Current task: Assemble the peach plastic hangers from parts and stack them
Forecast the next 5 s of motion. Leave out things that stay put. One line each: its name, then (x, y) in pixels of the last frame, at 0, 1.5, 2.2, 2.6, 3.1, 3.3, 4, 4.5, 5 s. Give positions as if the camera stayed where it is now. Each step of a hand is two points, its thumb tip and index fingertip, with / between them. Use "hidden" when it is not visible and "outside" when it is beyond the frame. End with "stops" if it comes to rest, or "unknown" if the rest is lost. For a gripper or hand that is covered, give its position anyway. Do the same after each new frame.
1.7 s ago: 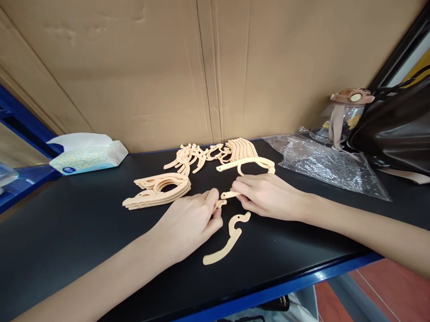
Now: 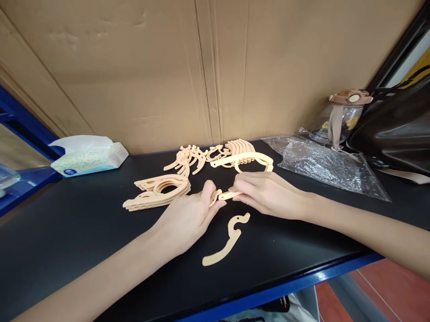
peach folding hanger body: (247, 165) (245, 167) (244, 171) (245, 169) (243, 171) (243, 171) (241, 172) (236, 169) (234, 181)
left hand: (220, 199)/(211, 205) (217, 204)/(207, 207) (218, 205)/(208, 204) (218, 206)/(209, 207) (218, 205)/(207, 207) (217, 205)/(206, 210) (221, 210)/(207, 210) stops
right hand: (235, 196)/(241, 198) (234, 199)/(239, 201) (234, 203)/(240, 204) (234, 202)/(241, 203) (234, 203)/(239, 203) (234, 203)/(239, 204) (234, 204)/(237, 204) (233, 202)/(230, 193) (238, 178)/(234, 179)

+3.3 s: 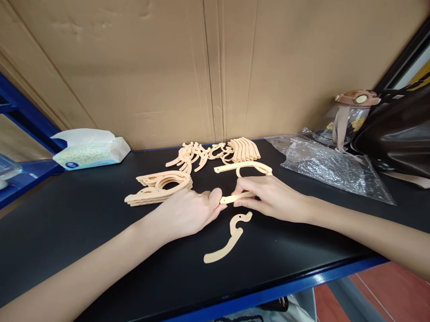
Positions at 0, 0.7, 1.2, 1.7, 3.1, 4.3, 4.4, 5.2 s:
peach folding hanger body: (247, 169) (245, 169) (241, 166) (238, 179) (239, 182) (234, 188) (233, 188) (226, 206)
peach hooked hanger end piece: hidden hidden hidden hidden (234, 179) hidden hidden (218, 181)
left hand: (220, 202)/(209, 207) (224, 208)/(210, 207) (222, 207)/(214, 208) (223, 209)/(213, 210) (221, 212)/(226, 210) (215, 199)/(232, 197) (216, 198)/(227, 196) (217, 195)/(219, 198)
right hand: (237, 201)/(243, 202) (238, 202)/(240, 202) (237, 200)/(233, 190) (242, 176)/(238, 177) (245, 174)/(238, 172) (241, 189)/(237, 190) (240, 189)/(236, 189) (241, 200)/(239, 197)

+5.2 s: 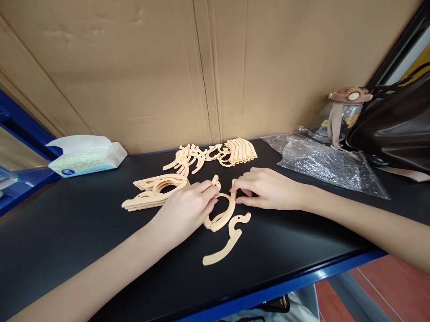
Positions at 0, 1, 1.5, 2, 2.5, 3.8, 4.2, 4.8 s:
peach folding hanger body: (223, 207) (222, 203) (225, 197) (225, 196) (226, 198) (228, 199) (228, 200) (219, 214)
peach hooked hanger end piece: (230, 241) (251, 189) (241, 182) (243, 184) (244, 189) (244, 192) (247, 192) (247, 180)
left hand: (214, 197)/(216, 200) (226, 211)/(225, 202) (224, 205)/(221, 212) (223, 202)/(221, 207) (224, 206)/(236, 197) (225, 207)/(236, 197) (223, 201)/(233, 204) (213, 194)/(224, 193)
right hand: (238, 201)/(236, 198) (250, 194)/(252, 192) (243, 184)/(253, 188) (241, 191)/(247, 196) (238, 196)/(252, 196) (238, 198)/(248, 190) (241, 197)/(255, 195) (255, 194)/(253, 202)

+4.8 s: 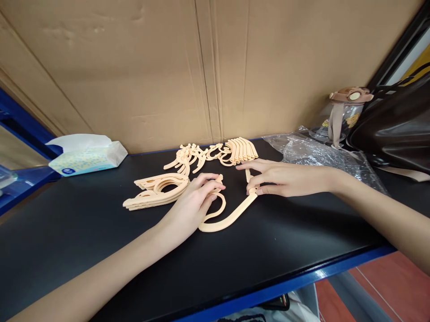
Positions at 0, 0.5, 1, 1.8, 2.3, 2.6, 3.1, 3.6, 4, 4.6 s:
peach folding hanger body: (220, 213) (221, 211) (218, 211) (220, 216) (223, 211) (230, 205) (244, 217) (242, 202) (242, 196) (240, 199)
peach hooked hanger end piece: hidden hidden hidden hidden hidden (221, 193) (225, 216) (224, 204) (223, 203) (220, 205)
peach hooked hanger end piece: (249, 179) (242, 183) (235, 182) (239, 212) (229, 207) (237, 203) (246, 207) (238, 193) (235, 185) (234, 186)
left hand: (214, 193)/(225, 192) (209, 189)/(222, 186) (207, 191)/(221, 187) (208, 190)/(221, 186) (211, 192)/(223, 187) (209, 196)/(226, 188) (225, 217)/(236, 192) (219, 204)/(230, 191) (221, 207)/(228, 179) (236, 222)/(233, 178)
right hand: (257, 193)/(255, 201) (250, 202)/(258, 201) (242, 198)/(248, 196) (243, 235)/(242, 215) (251, 206)/(236, 213) (246, 188)/(241, 188) (240, 197)/(233, 198) (244, 195)/(256, 199) (239, 187)/(248, 187) (238, 188)/(241, 188)

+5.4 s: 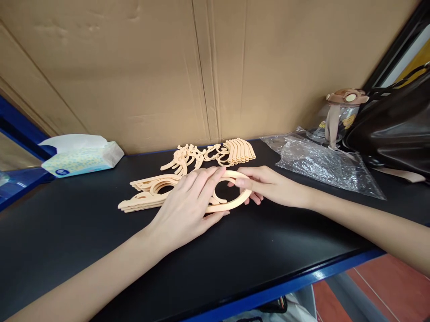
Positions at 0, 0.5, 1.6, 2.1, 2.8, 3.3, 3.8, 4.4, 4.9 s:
peach folding hanger body: (228, 191) hidden (161, 184) (161, 185) (158, 185) (150, 187) stops
right hand: (236, 183)/(237, 192) (233, 197)/(231, 194) (235, 202)/(231, 199) (235, 202)/(231, 199) (236, 202)/(231, 199) (240, 172)/(242, 177) (253, 157)/(250, 158) (254, 158)/(257, 156) (254, 156)/(250, 152)

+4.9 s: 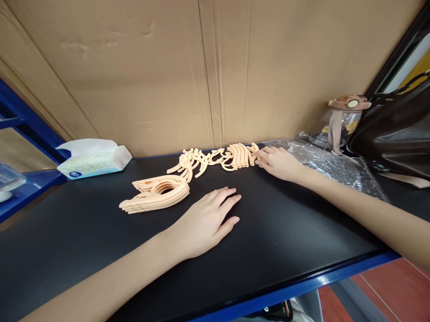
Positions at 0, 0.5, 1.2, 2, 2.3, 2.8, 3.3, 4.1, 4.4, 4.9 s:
pair of curved peach hanger arms: (255, 153) (255, 155) (254, 151) (261, 152) (264, 142) (238, 196) (238, 203) (232, 204) stops
left hand: (238, 219)/(242, 198) (237, 219)/(242, 199) (237, 220)/(241, 198) (236, 219)/(241, 198) (236, 220)/(241, 199) (222, 199)/(226, 196) (227, 209)/(227, 207) (210, 165)/(201, 165) (206, 153)/(197, 155) (208, 155)/(201, 153)
right hand: (258, 160)/(253, 156) (258, 156)/(254, 158) (252, 163)/(253, 161) (266, 157)/(270, 150) (271, 149)/(275, 140) (245, 199)/(241, 191) (241, 180)/(241, 178) (241, 186)/(240, 186) stops

